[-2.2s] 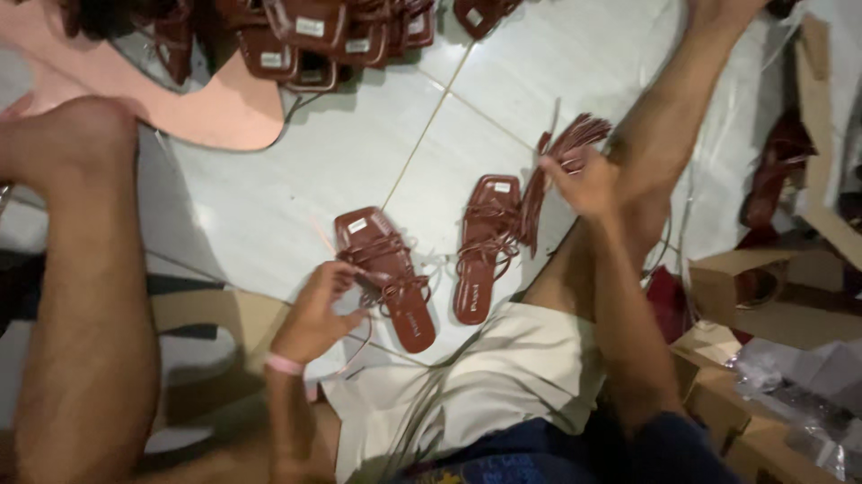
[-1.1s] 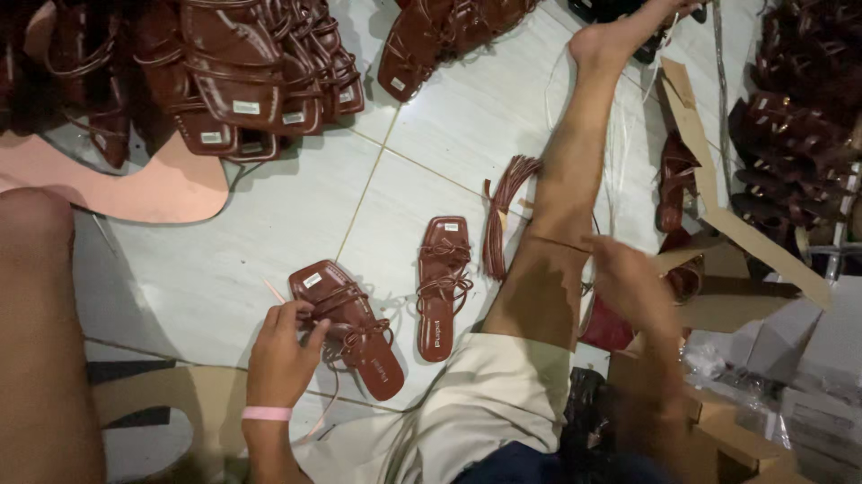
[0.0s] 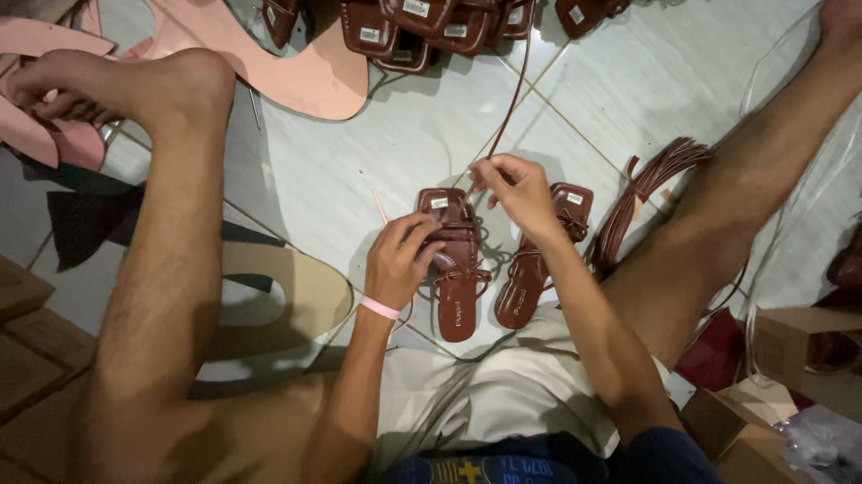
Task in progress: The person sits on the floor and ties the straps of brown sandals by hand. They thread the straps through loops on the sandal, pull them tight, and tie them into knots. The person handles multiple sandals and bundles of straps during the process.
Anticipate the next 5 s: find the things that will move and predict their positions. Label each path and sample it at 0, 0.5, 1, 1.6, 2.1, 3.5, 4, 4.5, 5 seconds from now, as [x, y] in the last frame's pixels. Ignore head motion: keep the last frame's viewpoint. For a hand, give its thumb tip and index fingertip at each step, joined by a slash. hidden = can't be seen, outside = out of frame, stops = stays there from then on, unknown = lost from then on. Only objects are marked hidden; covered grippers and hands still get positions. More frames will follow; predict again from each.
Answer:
thin brown strap: [509, 114] [483, 124] [489, 216] [449, 148] [486, 152] [463, 233] [461, 246] [481, 262] [486, 243]
left hand: [439, 244]/[434, 222] [441, 244]/[434, 222] [423, 229]/[431, 208] [442, 232]/[445, 220] [429, 251]/[428, 229] [439, 231]/[440, 225] [439, 228]/[438, 224] [441, 232]/[436, 229] [441, 235]/[441, 230]
right hand: [481, 166]/[473, 173] [477, 169]/[473, 156] [513, 221]/[505, 213] [514, 200]/[503, 162] [469, 181]/[467, 170] [460, 225]/[451, 219] [464, 255]/[456, 233] [511, 318]/[500, 311] [516, 283]/[499, 275]

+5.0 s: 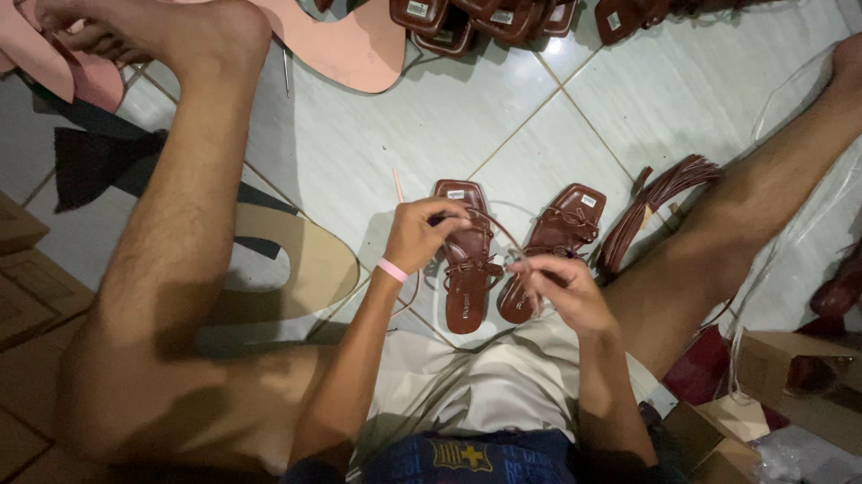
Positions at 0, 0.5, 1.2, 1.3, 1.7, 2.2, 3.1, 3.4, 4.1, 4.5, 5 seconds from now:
thin brown strap: [508, 235] [505, 245] [474, 245] [474, 242] [474, 240] [470, 238] [494, 242] [504, 261] [511, 253] [500, 238] [491, 251]
right hand: [533, 279]/[517, 269] [532, 307]/[526, 290] [455, 259]/[447, 250] [454, 256]/[445, 249] [450, 254]/[445, 251] [462, 246]/[471, 240] [517, 252]/[514, 254] [542, 286]/[537, 288] [555, 291]/[544, 278] [525, 239]/[513, 226] [509, 256]/[496, 254]

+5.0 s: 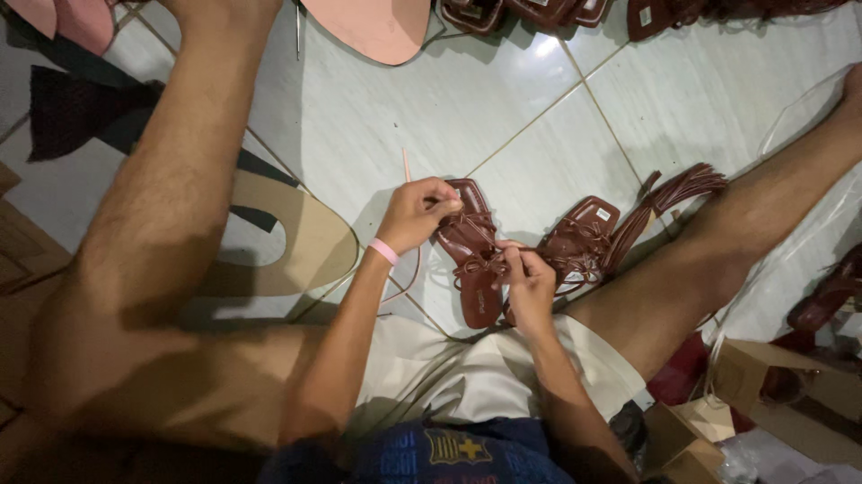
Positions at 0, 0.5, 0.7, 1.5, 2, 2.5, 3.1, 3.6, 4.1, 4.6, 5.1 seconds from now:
thin brown strap: [494, 241] [497, 241] [494, 240] [505, 233] [499, 232] [496, 243] [491, 218] [482, 219] [479, 217] [474, 217] [472, 220]
left hand: [458, 201]/[458, 199] [469, 224]/[472, 206] [469, 221]/[472, 207] [473, 226]/[476, 205] [469, 219]/[470, 204] [464, 226]/[467, 202] stops
right hand: [512, 247]/[498, 243] [513, 243]/[497, 244] [511, 245]/[496, 246] [531, 239]/[520, 232] [527, 242]/[519, 245] [531, 250]/[522, 245] [513, 222]/[519, 182] [494, 221]/[495, 212] [493, 217]/[492, 210] [482, 221]/[482, 214] [480, 224]/[479, 213]

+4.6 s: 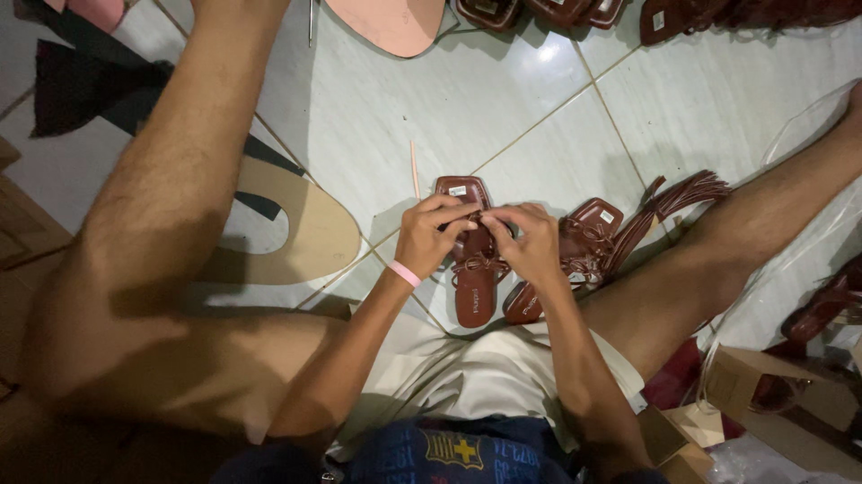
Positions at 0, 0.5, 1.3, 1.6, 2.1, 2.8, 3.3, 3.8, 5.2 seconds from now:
thin brown strap: [478, 216] [476, 220] [478, 216] [476, 223] [459, 220] [480, 228] [480, 228] [478, 224] [480, 233]
left hand: [470, 222]/[475, 203] [470, 225]/[476, 205] [470, 225]/[474, 207] [468, 221]/[472, 211] [433, 211]/[436, 202] [470, 245]/[470, 238] [466, 231]/[467, 229] [464, 231]/[465, 227] [473, 234]/[469, 227]
right hand: [486, 220]/[486, 213] [484, 224]/[484, 213] [486, 220]/[486, 207] [467, 234]/[476, 201] [476, 234]/[484, 213] [483, 238]/[487, 213] stops

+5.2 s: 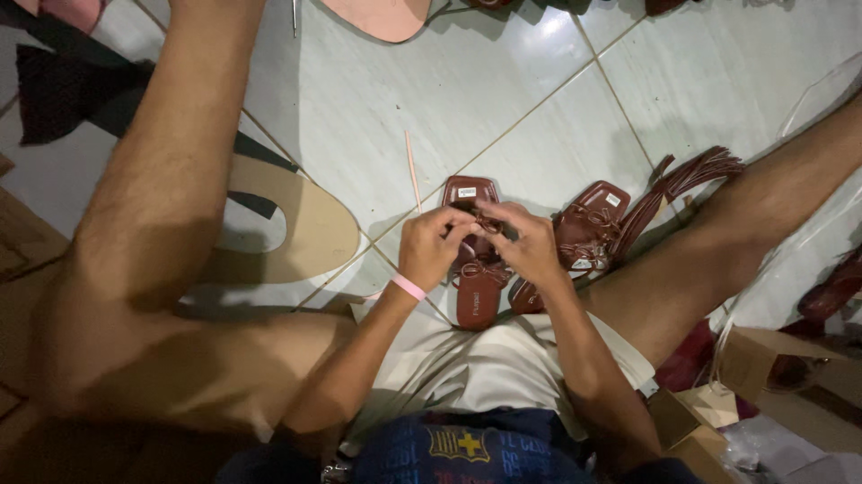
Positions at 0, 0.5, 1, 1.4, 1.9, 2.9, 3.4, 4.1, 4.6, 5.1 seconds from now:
thin brown strap: [483, 222] [486, 225] [484, 229] [483, 232] [486, 228] [489, 227] [466, 226] [476, 232] [474, 232] [467, 230]
left hand: [476, 223]/[472, 216] [467, 240]/[502, 205] [464, 247]/[494, 228] [471, 256]/[496, 222] [465, 253]/[487, 235] [461, 261]/[489, 239] [460, 252]/[470, 207] [464, 245]/[468, 227] [462, 247]/[464, 229] [459, 231]/[457, 224]
right hand: [487, 229]/[484, 200] [494, 224]/[489, 209] [494, 222]/[487, 215] [489, 227]/[486, 220] [493, 233]/[487, 217] [498, 228]/[488, 218] [485, 235]/[474, 213] [482, 228]/[478, 224] [477, 223]/[476, 222] [488, 222]/[481, 207]

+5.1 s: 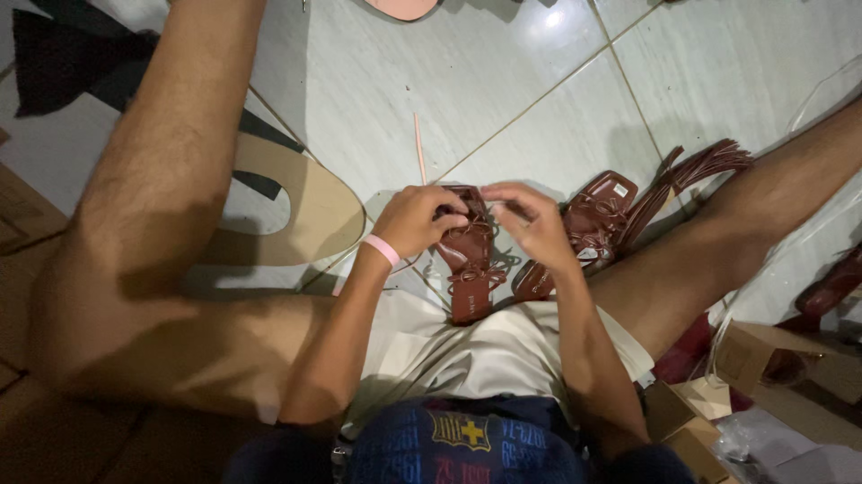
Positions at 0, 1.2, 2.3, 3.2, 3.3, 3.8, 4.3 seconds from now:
thin brown strap: [470, 219] [480, 229] [475, 227] [476, 231] [477, 230] [477, 232] [485, 234]
left hand: [462, 220]/[460, 213] [461, 225]/[457, 200] [471, 220]/[466, 220] [483, 223]/[473, 224] [481, 218]/[472, 224] [476, 220]/[464, 230] [481, 237]/[486, 213]
right hand: [491, 211]/[484, 196] [477, 254]/[487, 203] [474, 231]/[482, 224] [475, 235]/[482, 218] [477, 231]/[483, 219] [473, 236]/[482, 231] [492, 248]/[494, 232]

